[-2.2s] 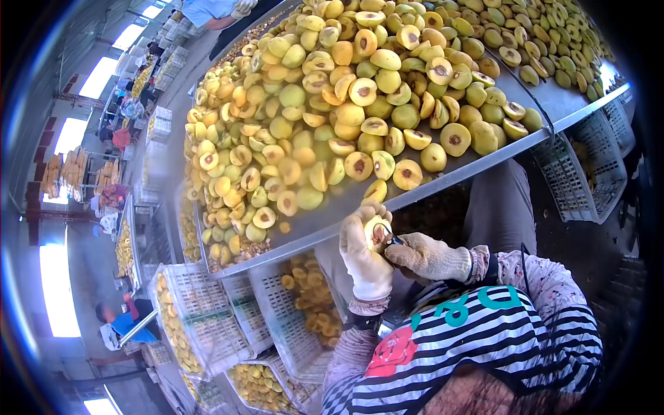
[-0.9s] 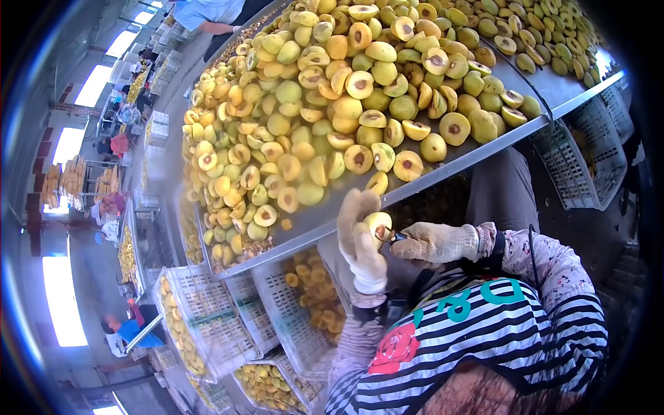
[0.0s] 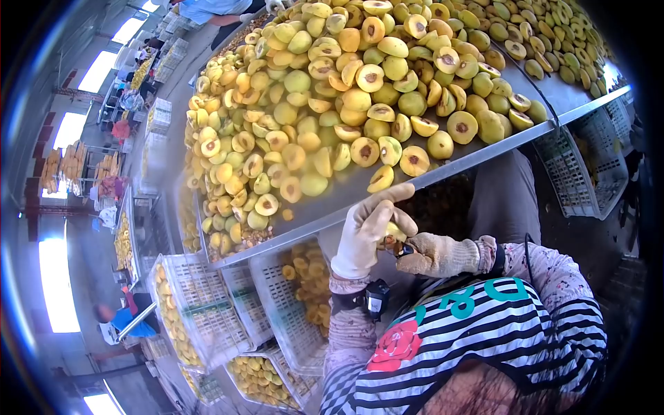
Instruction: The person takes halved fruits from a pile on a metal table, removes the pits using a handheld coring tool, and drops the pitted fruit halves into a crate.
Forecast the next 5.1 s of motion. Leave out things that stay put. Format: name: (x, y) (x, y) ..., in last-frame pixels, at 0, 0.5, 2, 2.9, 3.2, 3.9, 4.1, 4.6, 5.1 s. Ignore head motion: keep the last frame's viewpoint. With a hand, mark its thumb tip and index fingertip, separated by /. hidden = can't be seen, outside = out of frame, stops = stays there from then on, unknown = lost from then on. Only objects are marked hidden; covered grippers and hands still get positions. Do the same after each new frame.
metal coring tool: (403, 248) (400, 232) (396, 252) (414, 221) (452, 191) (386, 229) (387, 229) (395, 243) (395, 242)
yellow peach half: (392, 232) (381, 223) (392, 237) hidden hidden hidden hidden hidden hidden
yellow-green peach half: (313, 184) (313, 184) (313, 184) (313, 184) (316, 180) (368, 223) (368, 218) (376, 224) (384, 229)
left hand: (390, 204)/(406, 193) (352, 201)/(372, 177) (383, 213)/(397, 192) (312, 254)/(305, 240) (332, 185)/(302, 169) (340, 211)/(356, 199) (349, 215)/(358, 191) (375, 212)/(376, 215) (364, 213)/(388, 207)
right hand: (396, 265)/(400, 265) (391, 249)/(398, 252) (397, 260)/(419, 277) (418, 232)/(432, 247) (450, 202)/(455, 222) (377, 243)/(387, 248) (376, 243)/(384, 245) (389, 256)/(398, 246) (388, 255)/(409, 269)

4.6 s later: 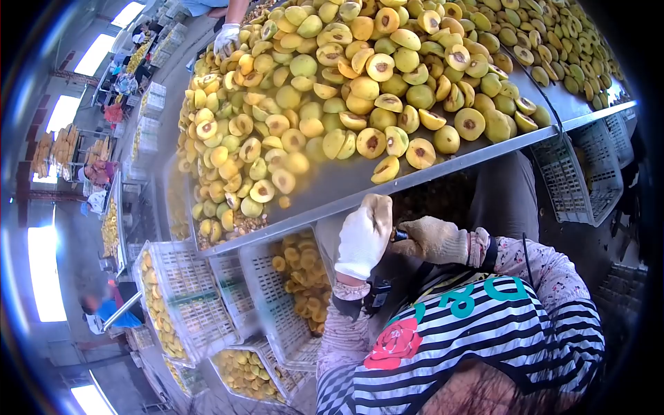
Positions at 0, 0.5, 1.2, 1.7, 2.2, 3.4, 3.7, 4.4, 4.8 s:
metal coring tool: (398, 236) (401, 233) (400, 240) (411, 211) (423, 213) (406, 220) (417, 219) (426, 218) (405, 234)
yellow-green peach half: (385, 213) (393, 219) (401, 222) (373, 208) hidden hidden hidden hidden hidden
yellow peach half: hidden hidden hidden hidden hidden (400, 202) (418, 201) hidden hidden
orange-yellow peach half: (283, 182) (283, 182) (283, 182) (283, 182) (283, 182) (283, 182) (283, 182) (283, 182) (326, 172)
left hand: (381, 202)/(381, 206) (375, 201)/(398, 196) (389, 206)/(412, 193) (341, 194)/(361, 174) (268, 226)/(264, 223) (380, 184)/(398, 187) (402, 176)/(426, 190) (298, 217)/(301, 218) (333, 170)/(326, 159)
right hand: (393, 248)/(401, 239) (395, 246)/(414, 262) (408, 237)/(424, 268) (415, 219)/(428, 241) (422, 228)/(433, 245) (399, 234)/(396, 232) (427, 212)/(445, 244) (429, 232)/(443, 250) (406, 252)/(419, 263)

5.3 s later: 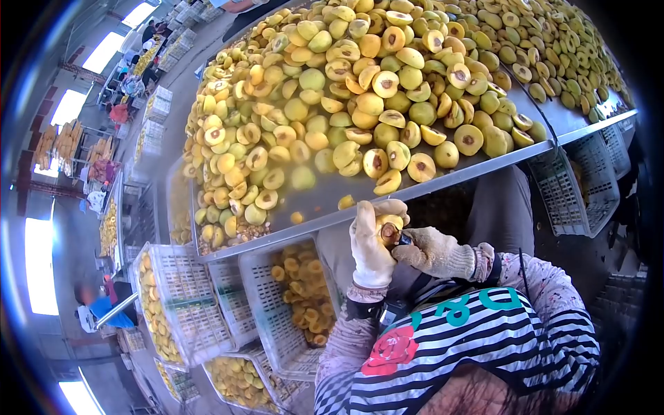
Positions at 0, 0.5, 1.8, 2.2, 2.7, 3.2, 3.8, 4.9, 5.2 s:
metal coring tool: (402, 239) (418, 236) (416, 233) (416, 231) (421, 245) (439, 219) (415, 241) (417, 227) (420, 226)
orange-yellow peach half: (388, 228) (409, 224) (413, 213) (394, 220) (429, 222) hidden hidden hidden hidden
yellow-green peach half: (267, 199) (267, 199) (267, 199) (267, 199) (267, 199) (267, 199) hidden (406, 215) (411, 213)
left hand: (361, 204)/(397, 208) (411, 198)/(417, 190) (397, 185)/(414, 172) (372, 198)/(381, 181) (409, 190)/(431, 178) (359, 209)/(363, 205) (262, 197)/(249, 196) (391, 198)/(403, 194) (404, 195)/(413, 196)
right hand: (392, 253)/(393, 246) (416, 250)/(424, 263) (425, 229)/(438, 261) (415, 240)/(431, 261) (428, 244)/(446, 267) (444, 234)/(451, 254) (417, 256)/(426, 261) (410, 240)/(408, 231) (415, 239)/(412, 232)

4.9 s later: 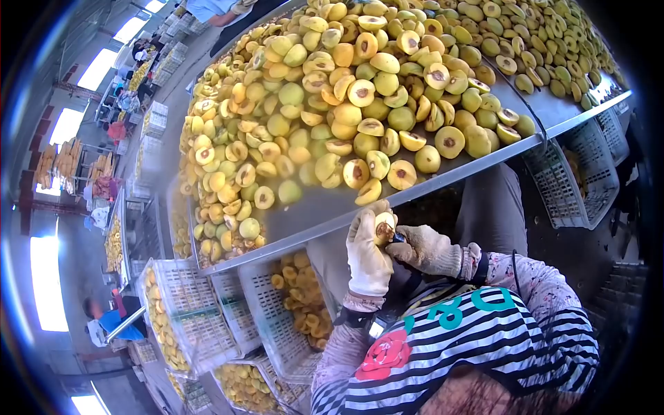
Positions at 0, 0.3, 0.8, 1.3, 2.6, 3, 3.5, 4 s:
metal coring tool: (395, 237) (398, 235) (387, 233) (389, 241) (424, 210) (411, 233) (368, 231) (365, 223)
yellow-green peach half: (384, 225) (389, 222) (374, 220) (379, 228) (314, 282) hidden hidden hidden
green-skinned peach half: (289, 192) (289, 192) (289, 192) (289, 192) (289, 192) (291, 184) (345, 234) (360, 233)
left hand: (366, 211)/(380, 205) (379, 207)/(389, 206) (356, 207)/(375, 201) (359, 210)/(385, 212) (314, 256)/(312, 256) (303, 192)/(295, 178) (318, 228)/(340, 208) (358, 242)/(351, 215)
right hand: (387, 251)/(389, 240) (392, 249)/(391, 242) (377, 246)/(379, 239) (381, 254)/(384, 251) (424, 223)/(433, 244) (409, 248)/(420, 261) (353, 251)/(355, 240) (368, 245)/(372, 238)

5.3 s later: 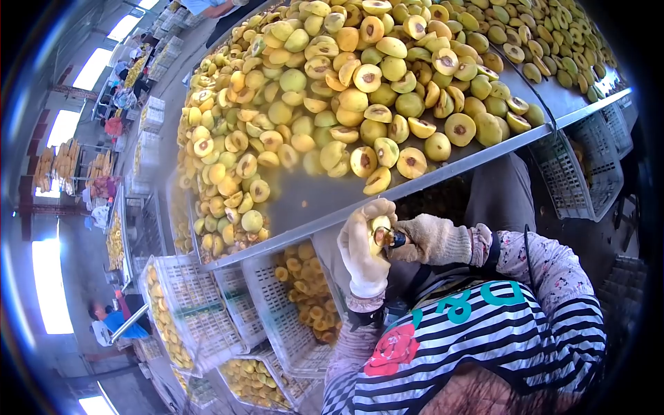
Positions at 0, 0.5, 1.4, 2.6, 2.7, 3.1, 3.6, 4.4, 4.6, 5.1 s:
metal coring tool: (393, 239) (404, 231) (402, 237) (398, 243) (415, 241) (422, 230) (419, 234) (385, 229) (387, 227) (391, 229)
green-skinned peach half: (379, 232) (373, 229) (391, 224) (391, 221) (386, 214) (303, 266) hidden hidden hidden hidden
yellow peach half: (259, 190) (259, 190) (259, 190) (259, 190) (259, 190) (259, 190) (265, 190) (362, 212) (366, 220) (376, 217)
left hand: (355, 217)/(374, 200) (360, 215)/(360, 210) (365, 202)/(393, 199) (366, 193)/(389, 200) (356, 196)/(382, 189) (293, 247)/(288, 241) (272, 196)/(261, 183) (344, 204)/(350, 194) (350, 213)/(353, 204) (358, 195)/(366, 177)
right hand: (388, 256)/(390, 244) (409, 243)/(416, 255) (395, 249)/(399, 253) (410, 238)/(430, 265) (431, 241)/(449, 265) (432, 248)/(443, 262) (424, 251)/(436, 264) (377, 244)/(384, 244) (377, 243)/(385, 245) (384, 243)/(394, 255)

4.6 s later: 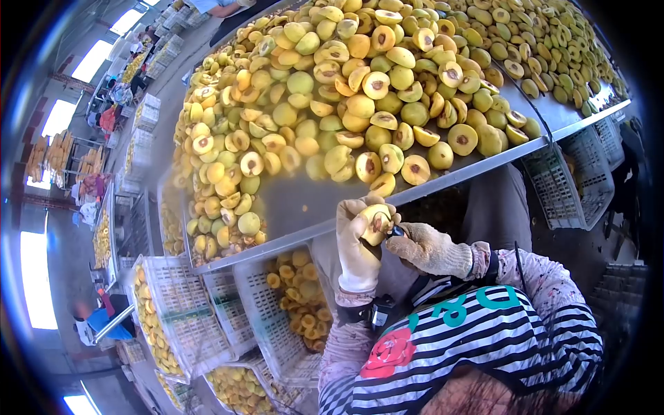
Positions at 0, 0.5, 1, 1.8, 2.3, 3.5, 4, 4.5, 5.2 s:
metal coring tool: (394, 230) (399, 231) (400, 242) (424, 247) (438, 236) (388, 251) (397, 247) (393, 261) (424, 237)
yellow peach half: (375, 223) (386, 220) (393, 231) hidden hidden hidden hidden hidden hidden
yellow-green peach half: (317, 166) (317, 166) (317, 166) (317, 166) (317, 163) (384, 238) (393, 232) (390, 243) (367, 240)
left hand: (361, 215)/(364, 206) (369, 197)/(377, 180) (396, 211)/(412, 200) (310, 249)/(317, 245) (332, 183)/(323, 161) (377, 214)/(393, 199) (383, 215)/(399, 199) (383, 217)/(401, 195) (345, 218)/(354, 202)
right hand: (385, 246)/(390, 249) (394, 245)/(401, 258) (395, 259)/(405, 266) (432, 263)/(443, 269) (444, 255)/(454, 263) (386, 263)/(399, 278) (393, 259)/(396, 257) (400, 265)/(418, 285) (436, 247)/(452, 269)

